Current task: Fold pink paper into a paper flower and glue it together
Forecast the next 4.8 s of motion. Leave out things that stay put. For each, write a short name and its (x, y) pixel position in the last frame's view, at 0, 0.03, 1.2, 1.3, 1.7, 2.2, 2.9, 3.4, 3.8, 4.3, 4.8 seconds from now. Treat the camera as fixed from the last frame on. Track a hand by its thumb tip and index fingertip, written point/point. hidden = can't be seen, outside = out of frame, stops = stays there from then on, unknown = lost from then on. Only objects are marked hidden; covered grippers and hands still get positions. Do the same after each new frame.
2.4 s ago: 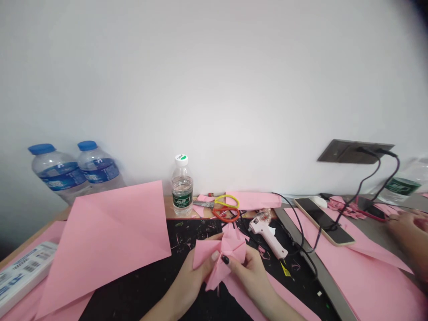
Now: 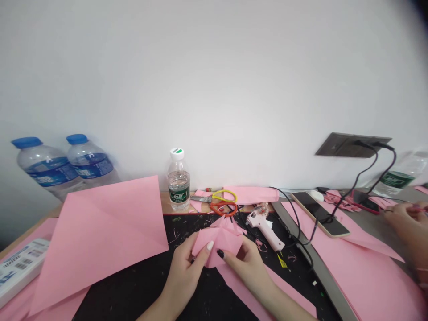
left hand: (210, 242)/(215, 236) (211, 243)/(215, 233) (211, 260)/(222, 247) (210, 261)/(222, 247) (211, 265)/(222, 247) (210, 259)/(221, 243) (214, 243)/(207, 229) (211, 238)/(209, 223) (213, 248)/(210, 230) (216, 252)/(212, 230) (221, 256)/(219, 237)
right hand: (222, 250)/(220, 237) (223, 249)/(220, 236) (225, 245)/(225, 238) (225, 246)/(225, 238) (224, 245)/(223, 239) (225, 243)/(222, 238) (219, 247)/(216, 240) (225, 240)/(227, 233) (224, 242)/(232, 244) (223, 244)/(221, 241) (228, 238)/(225, 236)

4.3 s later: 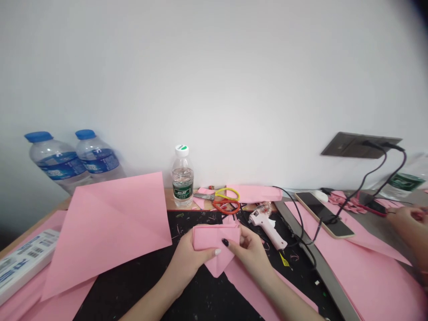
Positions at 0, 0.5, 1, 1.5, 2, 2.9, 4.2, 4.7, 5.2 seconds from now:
left hand: (218, 249)/(215, 227) (224, 252)/(222, 234) (222, 253)/(225, 246) (222, 255)/(224, 249) (222, 252)/(220, 241) (218, 240)/(216, 227) (222, 241)/(223, 229) (212, 232)/(216, 222) (218, 241)/(219, 222)
right hand: (226, 241)/(223, 238) (231, 235)/(227, 234) (234, 232)/(230, 227) (236, 229)/(232, 226) (241, 224)/(236, 217) (228, 238)/(224, 235) (231, 238)/(221, 235) (233, 248)/(217, 234) (228, 260)/(214, 231)

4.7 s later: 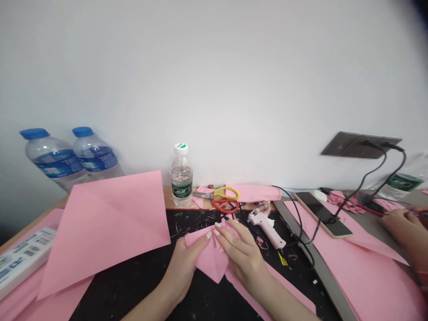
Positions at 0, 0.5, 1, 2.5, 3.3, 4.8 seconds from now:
left hand: (212, 231)/(216, 221) (218, 240)/(218, 221) (222, 251)/(223, 230) (219, 273)/(224, 239) (220, 269)/(225, 233) (225, 260)/(226, 230)
right hand: (232, 247)/(216, 233) (227, 259)/(213, 230) (228, 236)/(224, 236) (225, 246)/(224, 236) (226, 247)/(214, 237) (223, 259)/(209, 256)

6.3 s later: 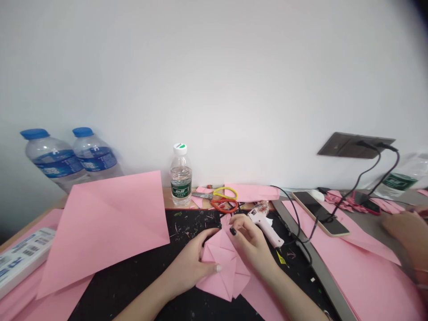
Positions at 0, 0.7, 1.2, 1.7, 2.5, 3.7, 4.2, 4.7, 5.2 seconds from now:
left hand: (218, 268)/(220, 229) (219, 279)/(219, 227) (217, 241)/(221, 230) (219, 248)/(222, 237) (219, 250)/(224, 240) (225, 254)/(228, 246) (217, 239)/(224, 235) (212, 237)/(216, 232) (215, 242)/(219, 235)
right hand: (232, 228)/(232, 235) (216, 251)/(216, 263) (228, 235)/(225, 232) (225, 238)/(224, 238) (242, 229)/(238, 224) (225, 240)/(217, 239) (228, 237)/(232, 217) (225, 239)/(222, 230) (224, 237)/(220, 241)

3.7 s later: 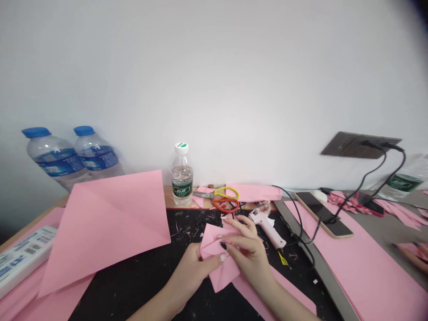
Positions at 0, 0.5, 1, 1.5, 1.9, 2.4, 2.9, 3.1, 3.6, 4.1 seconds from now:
left hand: (227, 254)/(230, 247) (219, 239)/(226, 235) (214, 237)/(218, 232) (217, 242)/(221, 235) (214, 243)/(220, 239) (216, 244)/(219, 238) (215, 242)/(207, 224) (216, 242)/(208, 226) (216, 249)/(212, 231) (216, 247)/(211, 223)
right hand: (227, 240)/(219, 239) (230, 237)/(235, 217) (227, 239)/(224, 230) (226, 237)/(222, 241) (227, 239)/(225, 242) (226, 239)/(228, 243) (224, 240)/(221, 234) (225, 240)/(222, 241) (221, 244)/(222, 248) (223, 241)/(221, 236)

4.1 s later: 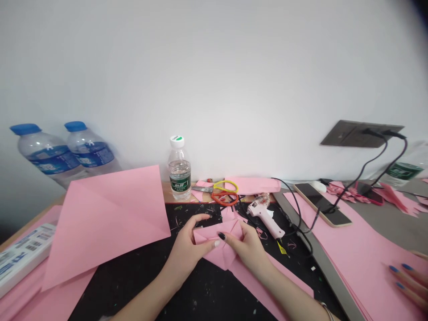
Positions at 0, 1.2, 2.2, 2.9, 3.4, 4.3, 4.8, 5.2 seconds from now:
left hand: (215, 240)/(210, 216) (214, 240)/(227, 224) (215, 231)/(220, 224) (208, 225)/(212, 220) (215, 232)/(216, 218) (221, 239)/(219, 227) (224, 253)/(220, 225) (223, 270)/(225, 234)
right hand: (222, 233)/(219, 229) (220, 246)/(223, 216) (227, 225)/(220, 224) (232, 245)/(211, 221) (228, 246)/(211, 221) (225, 229)/(239, 247) (226, 231)/(237, 249) (220, 244)/(215, 233)

